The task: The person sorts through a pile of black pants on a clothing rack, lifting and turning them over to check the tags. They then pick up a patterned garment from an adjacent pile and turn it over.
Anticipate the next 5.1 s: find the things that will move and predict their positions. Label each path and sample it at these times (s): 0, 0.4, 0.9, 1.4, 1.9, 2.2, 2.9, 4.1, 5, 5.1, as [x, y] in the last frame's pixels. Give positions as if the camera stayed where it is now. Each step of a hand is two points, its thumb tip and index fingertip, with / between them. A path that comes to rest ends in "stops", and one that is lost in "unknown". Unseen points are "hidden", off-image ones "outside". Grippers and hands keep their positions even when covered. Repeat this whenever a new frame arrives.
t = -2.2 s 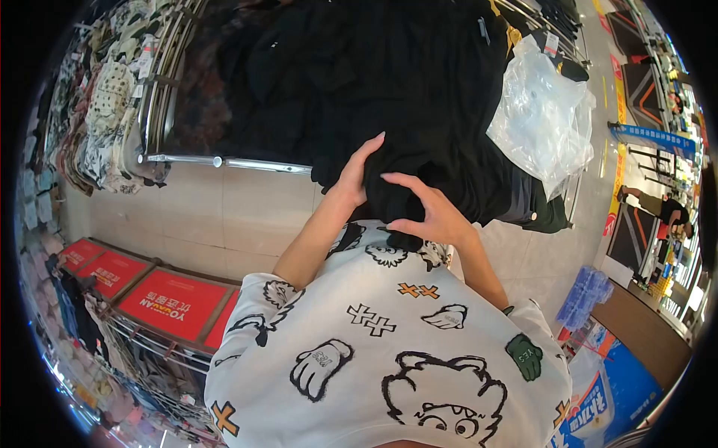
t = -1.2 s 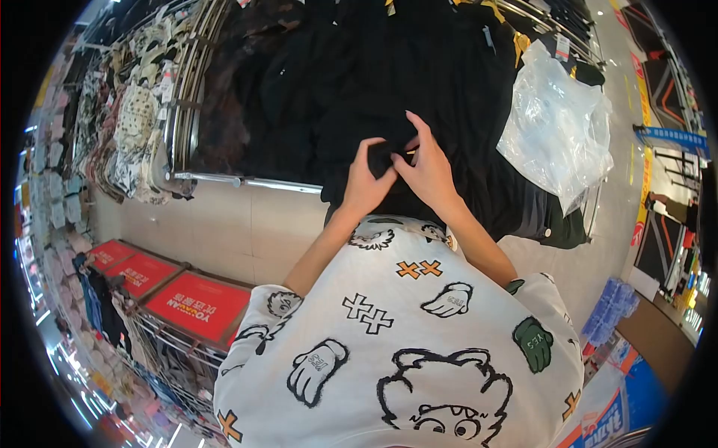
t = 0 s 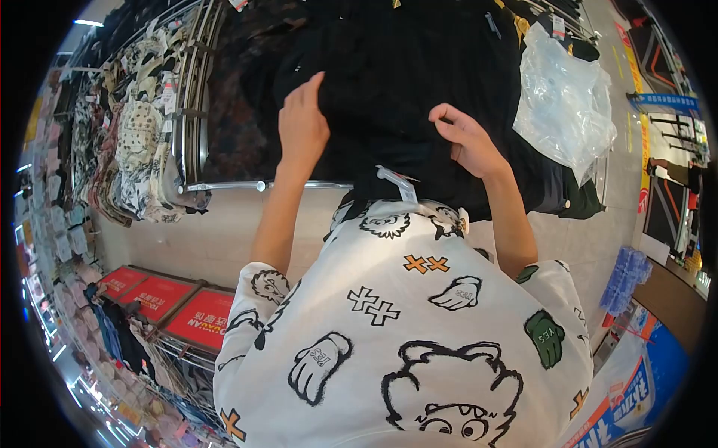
black pants with shiny tag: [381, 140] [433, 145] [418, 148] [442, 151] [422, 147] [412, 150] [423, 163] [539, 111] [486, 129] [479, 123]
left hand: [315, 110]/[320, 75] [404, 155]/[401, 147] [382, 126]/[379, 105] [411, 165]/[421, 134] [420, 122]/[415, 101] [411, 117]/[415, 97] [472, 188]/[467, 155] [487, 129]/[501, 151] [428, 216]/[433, 219] [427, 217]/[428, 219]
right hand: [436, 125]/[429, 122] [499, 122]/[465, 99] [483, 127]/[484, 118] [499, 129]/[491, 122] [469, 140]/[473, 103] [437, 141]/[444, 107] [477, 169]/[425, 125] unknown

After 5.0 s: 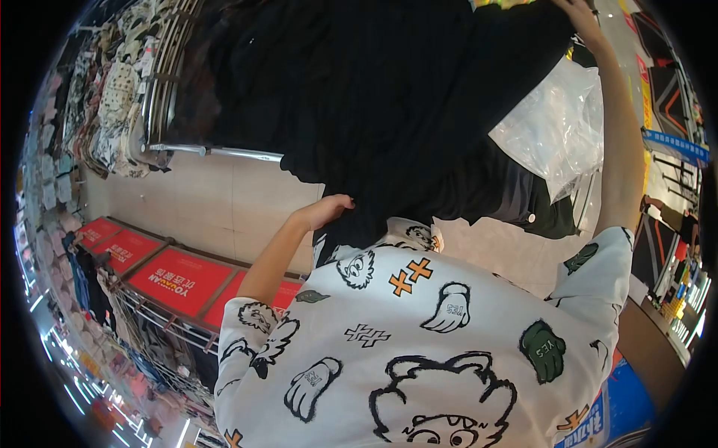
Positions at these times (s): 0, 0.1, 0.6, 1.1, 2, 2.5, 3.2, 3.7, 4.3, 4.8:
black pants with shiny tag: [443, 118] [436, 112] [437, 127] [432, 117] [416, 110] [403, 86] stops
black pants with white logo: [269, 67] [269, 67] [269, 67] [269, 67] [269, 67] [269, 67] [269, 67] [269, 57] [306, 126] [332, 166]
left hand: [353, 201]/[362, 206] [353, 202]/[360, 205] [366, 210]/[369, 203] [365, 199]/[355, 188] [394, 188]/[382, 179] [380, 177]/[373, 165] [324, 78]/[320, 53] [302, 48]/[294, 50] [297, 109]/[299, 106] [329, 130]/[364, 124]
right hand: outside outside [569, 2]/outside outside [449, 15]/outside [440, 100]/[437, 75] [393, 154]/[403, 135] [337, 146]/[351, 123] [337, 127]/[347, 108] [400, 140]/[370, 114]

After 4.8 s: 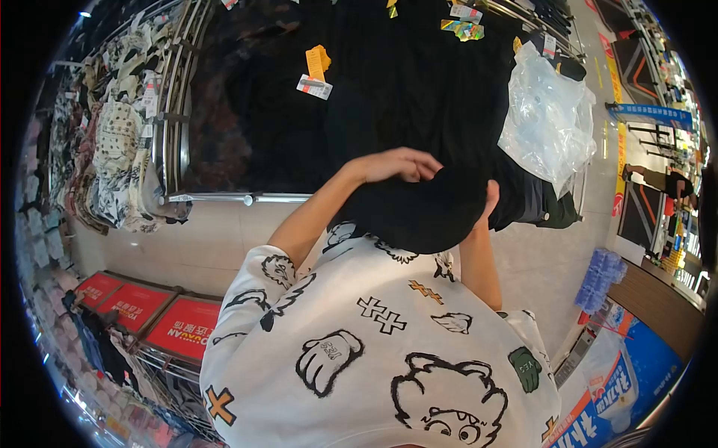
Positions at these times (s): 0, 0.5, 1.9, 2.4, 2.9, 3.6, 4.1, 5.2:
black pants with white logo: [421, 207] [427, 169] [379, 162] [395, 168] [407, 159] [501, 160] [509, 163] [418, 117]
left hand: [416, 176]/[440, 167] [389, 118]/[377, 107] [353, 103]/[352, 90] [393, 143]/[387, 114] [403, 111]/[408, 108] [437, 116]/[436, 134] [418, 171]/[422, 180] [395, 213]/[396, 220]
right hand: [486, 184]/[463, 165] [495, 130]/[479, 129] [427, 134]/[418, 125] [424, 156]/[436, 103] [436, 148]/[433, 120] [611, 137]/[619, 108] unknown

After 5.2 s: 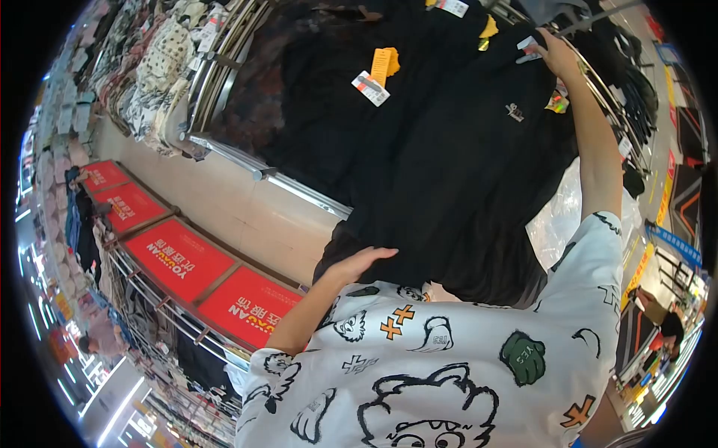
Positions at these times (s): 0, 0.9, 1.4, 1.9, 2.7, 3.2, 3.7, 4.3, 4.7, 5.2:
black pants with white logo: [460, 168] [434, 124] stops
black pants with orange tag: [331, 118] [331, 118] [326, 98] [314, 107] [307, 121] [269, 149] [280, 145] [281, 154] [259, 184] [258, 213]
left hand: [392, 250]/[393, 255] [344, 202]/[337, 200] [353, 101]/[359, 71] [336, 106]/[331, 88] [300, 209]/[325, 164] [304, 137]/[340, 139] [306, 119]/[306, 103] [284, 132]/[307, 117] [253, 168]/[268, 163] [241, 187]/[251, 184]
right hand: [531, 45]/[536, 27] [414, 160]/[424, 138] [369, 177]/[388, 164] [343, 166]/[356, 155] [364, 139]/[357, 130] [295, 161]/[305, 153] [346, 164]/[348, 146] [341, 188]/[356, 168] [328, 186]/[339, 152] [310, 216]/[314, 164]

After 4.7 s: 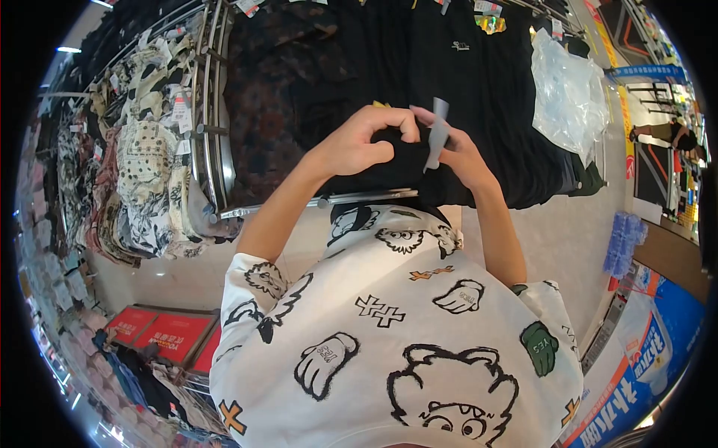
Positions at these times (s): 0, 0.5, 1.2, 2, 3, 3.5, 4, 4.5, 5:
black pants with orange tag: [393, 168] [412, 185] [456, 150] [504, 139] [423, 113] [437, 92] [406, 71] [398, 80] [386, 59]
left hand: [385, 155]/[397, 144] [397, 167]/[406, 159] [423, 152]/[432, 144] [401, 222]/[410, 204] [396, 234]/[384, 225] [403, 128]/[416, 141] [428, 182]/[413, 172] [421, 163]/[386, 143] [418, 176]/[405, 158]
right hand: [424, 153]/[416, 125] [426, 182]/[403, 144] [499, 144]/[512, 98] [630, 17]/[609, 4] [474, 27]/[470, 6] outside outside outside [384, 2]/outside

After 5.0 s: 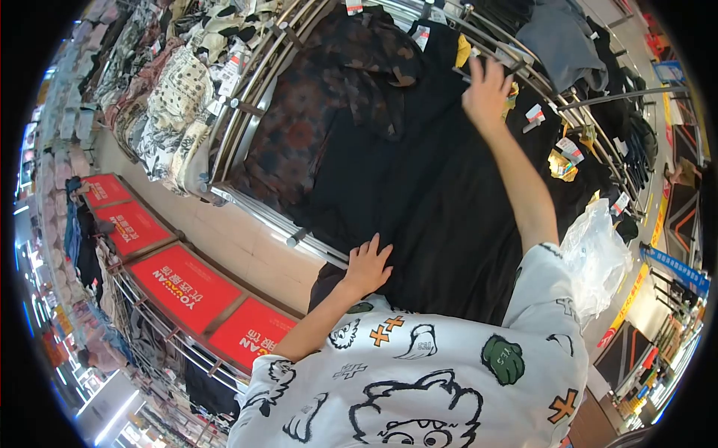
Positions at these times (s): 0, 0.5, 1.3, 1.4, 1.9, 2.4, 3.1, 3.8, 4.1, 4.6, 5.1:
dark brown patterned garment: [365, 73] [365, 73] [377, 69] [376, 70] [379, 71] [359, 80] [354, 179] [392, 183] [377, 180] [415, 224] [361, 194]
left hand: [389, 269]/[390, 246] [380, 261]/[383, 242] [377, 89]/[378, 69] [373, 97]/[376, 83] [374, 79]/[380, 57] [341, 62]/[361, 61] [316, 179]/[336, 178] [341, 170]/[372, 157] [323, 171]/[362, 161] [385, 217]/[382, 178] [299, 141]/[292, 132]
right hand: [475, 86]/[474, 58] [390, 212]/[396, 195] [371, 224]/[379, 217] [368, 226]/[376, 219] [358, 236]/[368, 229] [362, 192]/[361, 183] [379, 193]/[352, 183] [446, 216]/[438, 206] [428, 206]/[416, 194] [407, 212]/[402, 194] [436, 230]/[454, 212]

